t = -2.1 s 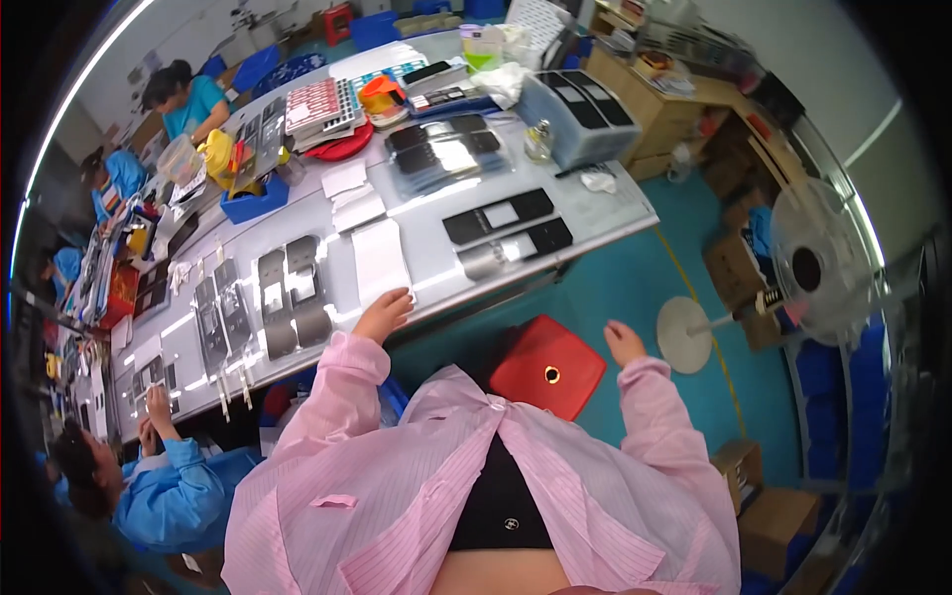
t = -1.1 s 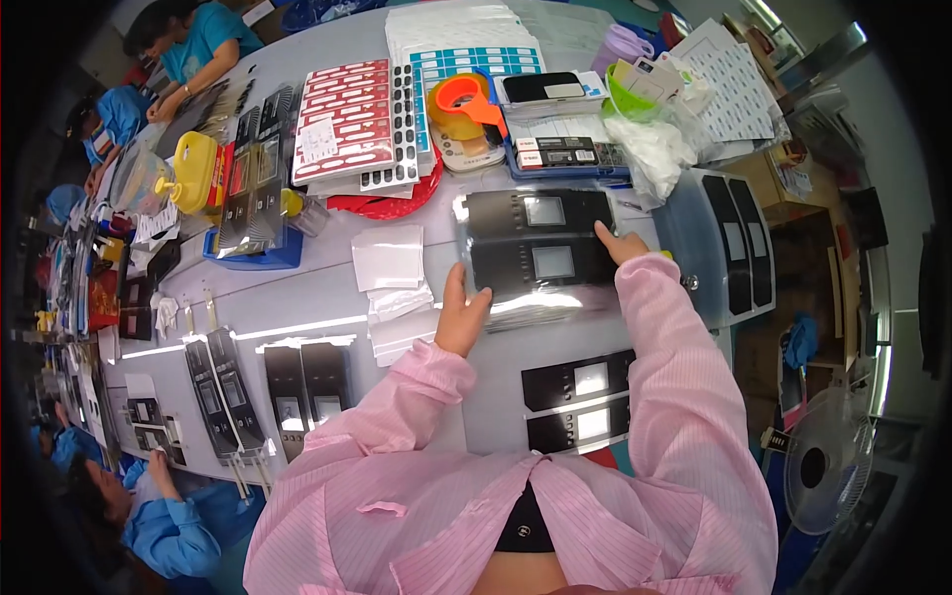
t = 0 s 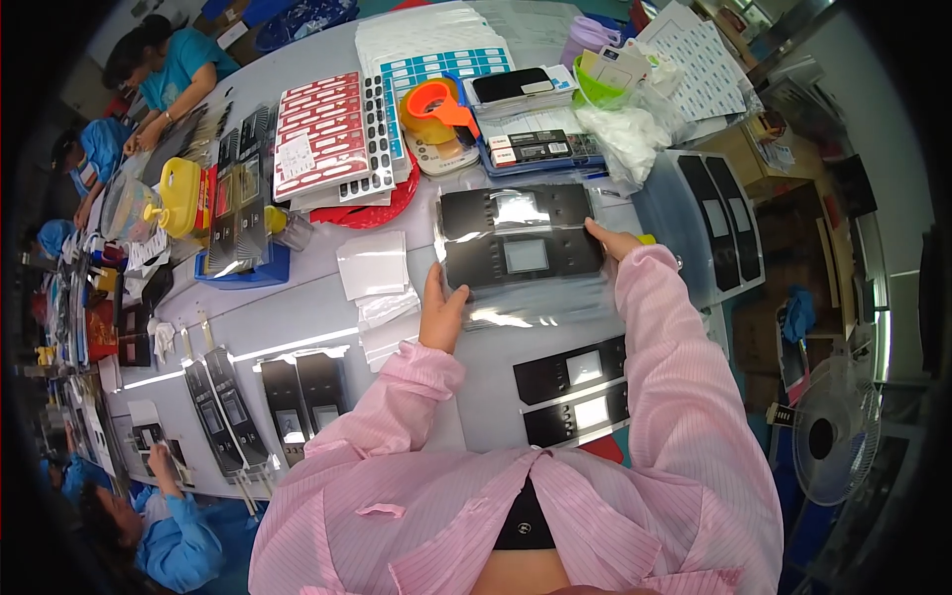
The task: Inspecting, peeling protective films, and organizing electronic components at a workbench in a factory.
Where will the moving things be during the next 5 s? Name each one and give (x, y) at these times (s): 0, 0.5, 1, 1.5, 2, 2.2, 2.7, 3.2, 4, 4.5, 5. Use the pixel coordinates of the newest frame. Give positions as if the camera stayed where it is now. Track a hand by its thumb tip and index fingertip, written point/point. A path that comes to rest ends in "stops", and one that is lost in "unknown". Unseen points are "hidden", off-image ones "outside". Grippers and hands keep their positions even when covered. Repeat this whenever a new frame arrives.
stack of black printed panel sheets: (519, 238) (520, 274) (543, 285) (544, 291) (557, 283) (535, 283) (520, 349) (505, 580) outside outside outside
left hand: (468, 287)/(445, 263) (439, 265)/(424, 251) (458, 277)/(440, 248) (458, 319)/(418, 254) (470, 304)/(420, 238) (467, 303)/(432, 252) (459, 330)/(450, 315) (459, 546)/(442, 515) outside outside outside
right hand: (587, 222)/(594, 247) (588, 312)/(597, 300) (603, 276)/(607, 252) (609, 304)/(610, 253) (616, 290)/(625, 229) (592, 299)/(609, 239) (614, 315)/(640, 328) (591, 519)/(583, 485) outside outside outside

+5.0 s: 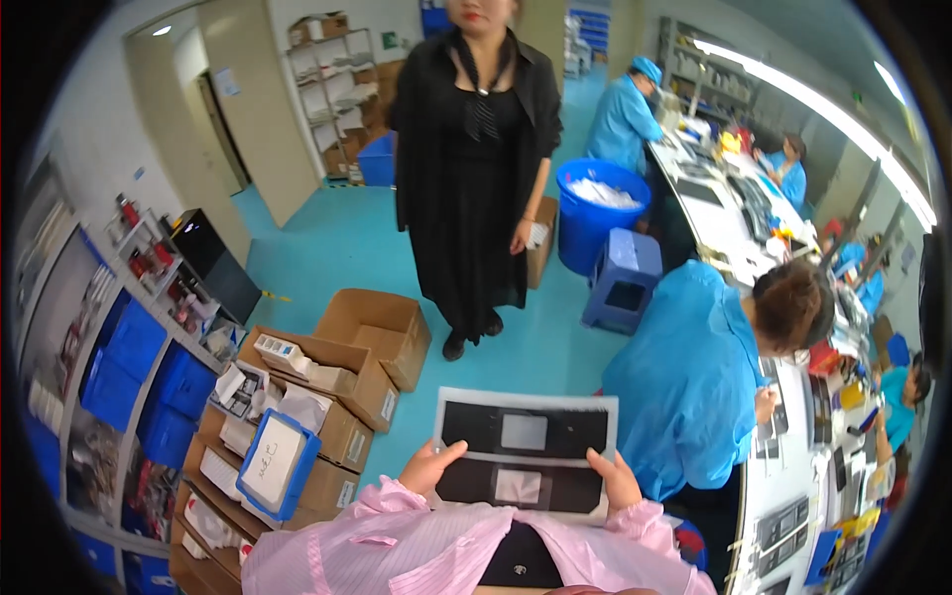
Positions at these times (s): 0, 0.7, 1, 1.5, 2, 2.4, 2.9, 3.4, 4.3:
stack of black printed panel sheets: (522, 455) (567, 291) (584, 251) (586, 218) (679, 203) (714, 224) (715, 233) (713, 227) (714, 219)
blue plastic stool: (623, 280) (623, 280) (623, 280) (623, 280) (623, 280) (623, 280) (615, 282) (606, 293) hidden
left hand: (465, 445)/(457, 434) (530, 273)/(533, 282) (550, 239)/(550, 248) (554, 207)/(548, 214) (663, 184)/(661, 189) (707, 201)/(703, 203) (648, 232)/(647, 236) (672, 260)/(677, 264) (684, 231)/(689, 240)
right hand: (590, 453)/(587, 443) (608, 299)/(611, 299) (618, 250)/(620, 253) (617, 211)/(615, 219) (697, 211)/(697, 219) (729, 238)/(728, 248) (733, 239)/(728, 246) (731, 233)/(728, 241) (730, 227)/(728, 238)

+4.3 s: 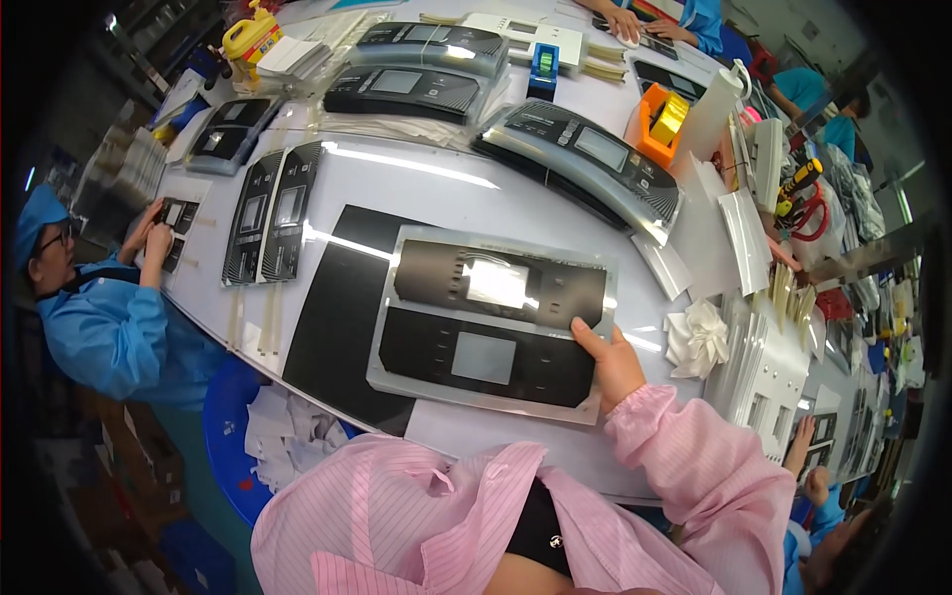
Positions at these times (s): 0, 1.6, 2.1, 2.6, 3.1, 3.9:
stack of black printed panel sheets: (491, 321) (506, 288) (494, 344) (472, 379) (469, 318) (509, 309)
left hand: (476, 412)/(491, 390) (396, 270)/(390, 220) (416, 286)/(449, 247) (420, 309)/(441, 287) (397, 258)/(413, 233) (435, 303)/(441, 271)
right hand: (578, 318)/(575, 314) (591, 362)/(604, 339) (572, 388)/(568, 354) (568, 390)/(566, 351) (560, 388)/(570, 349) (576, 381)/(574, 355)

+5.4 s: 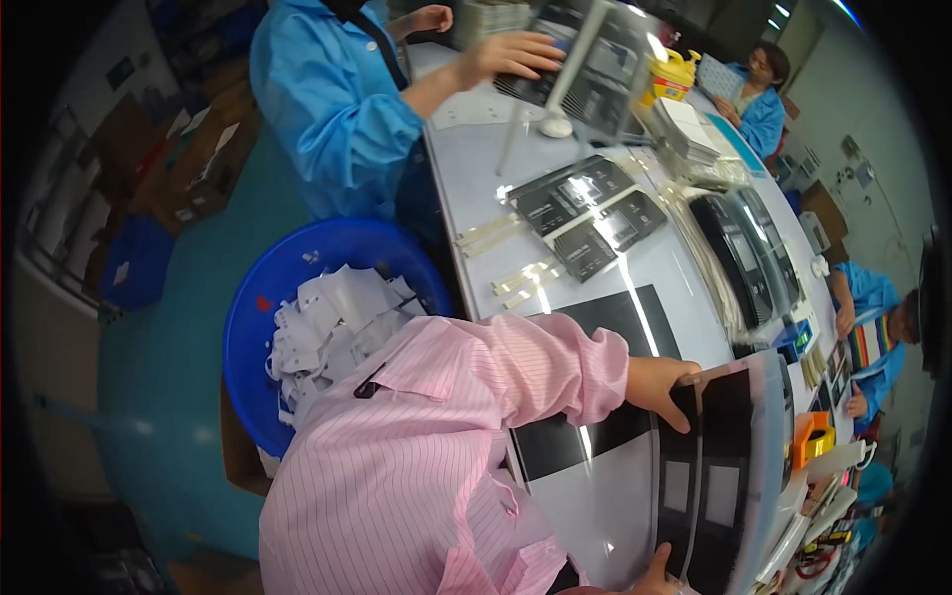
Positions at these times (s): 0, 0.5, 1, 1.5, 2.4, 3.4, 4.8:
stack of black printed panel sheets: (721, 476) (724, 474) (717, 482) (721, 482) (715, 483) (713, 485) (692, 423)
left hand: (681, 432)/(692, 397) (687, 433)/(687, 395) (683, 433)/(680, 395) (686, 431)/(685, 393) (682, 432)/(689, 395) (676, 430)/(696, 392) (657, 354)/(672, 328)
right hand: (655, 544)/(660, 545) (665, 537)/(667, 540) (669, 545)/(673, 543) (671, 545)/(683, 542) (666, 548)/(669, 546) (666, 548)/(666, 548) (652, 527)/(667, 515)

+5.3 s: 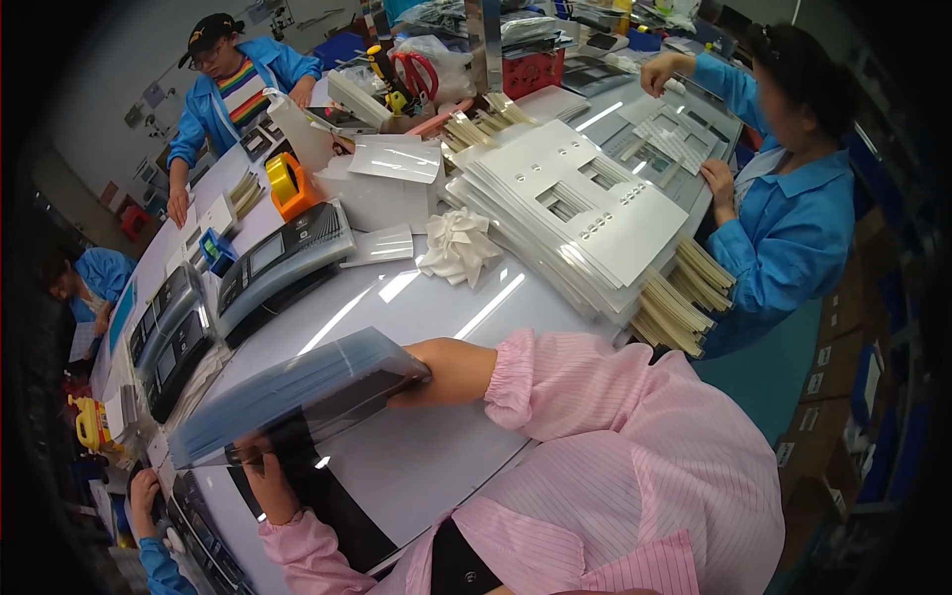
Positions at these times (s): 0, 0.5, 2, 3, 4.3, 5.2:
stack of black printed panel sheets: (297, 399) (300, 398) (347, 385) (159, 185) (193, 212) (193, 211)
left hand: (265, 451)/(247, 425) (266, 454)/(249, 429) (310, 445)/(278, 422) (117, 252)/(142, 195) (193, 223)/(187, 219) (181, 233)/(176, 226)
right hand: (399, 405)/(385, 382) (403, 405)/(381, 380) (436, 390)/(421, 368) (236, 162)/(225, 170) (217, 202)/(214, 207) (206, 212)/(204, 217)

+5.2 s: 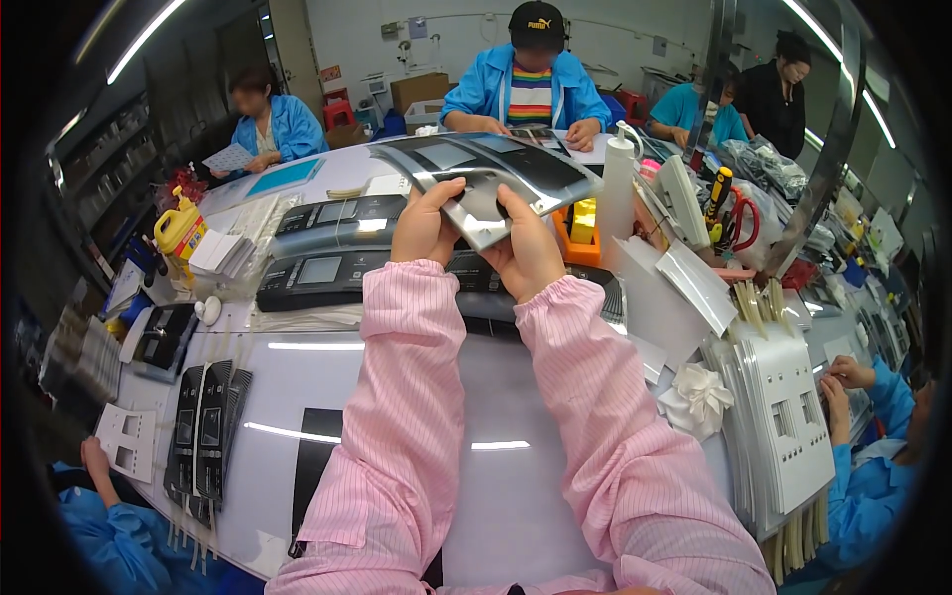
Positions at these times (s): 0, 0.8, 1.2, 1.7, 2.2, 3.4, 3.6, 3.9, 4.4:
stack of black printed panel sheets: (483, 171) (485, 168) (478, 167) (478, 168) (482, 173) (434, 126) (419, 123) (412, 120) (423, 127)
left hand: (457, 180)/(447, 166) (462, 173)/(449, 157) (462, 174)/(446, 161) (462, 176)/(446, 162) (462, 177)/(449, 162) (349, 157)/(354, 156) (334, 155)/(338, 153) (322, 157)/(327, 155) (350, 156)/(357, 155)
right hand: (504, 186)/(489, 187) (510, 180)/(494, 179) (509, 180)/(495, 181) (508, 179)/(495, 178) (509, 182)/(492, 182) (500, 156)/(491, 150) (481, 172)/(478, 156) (474, 179)/(472, 154) (481, 180)/(479, 162)

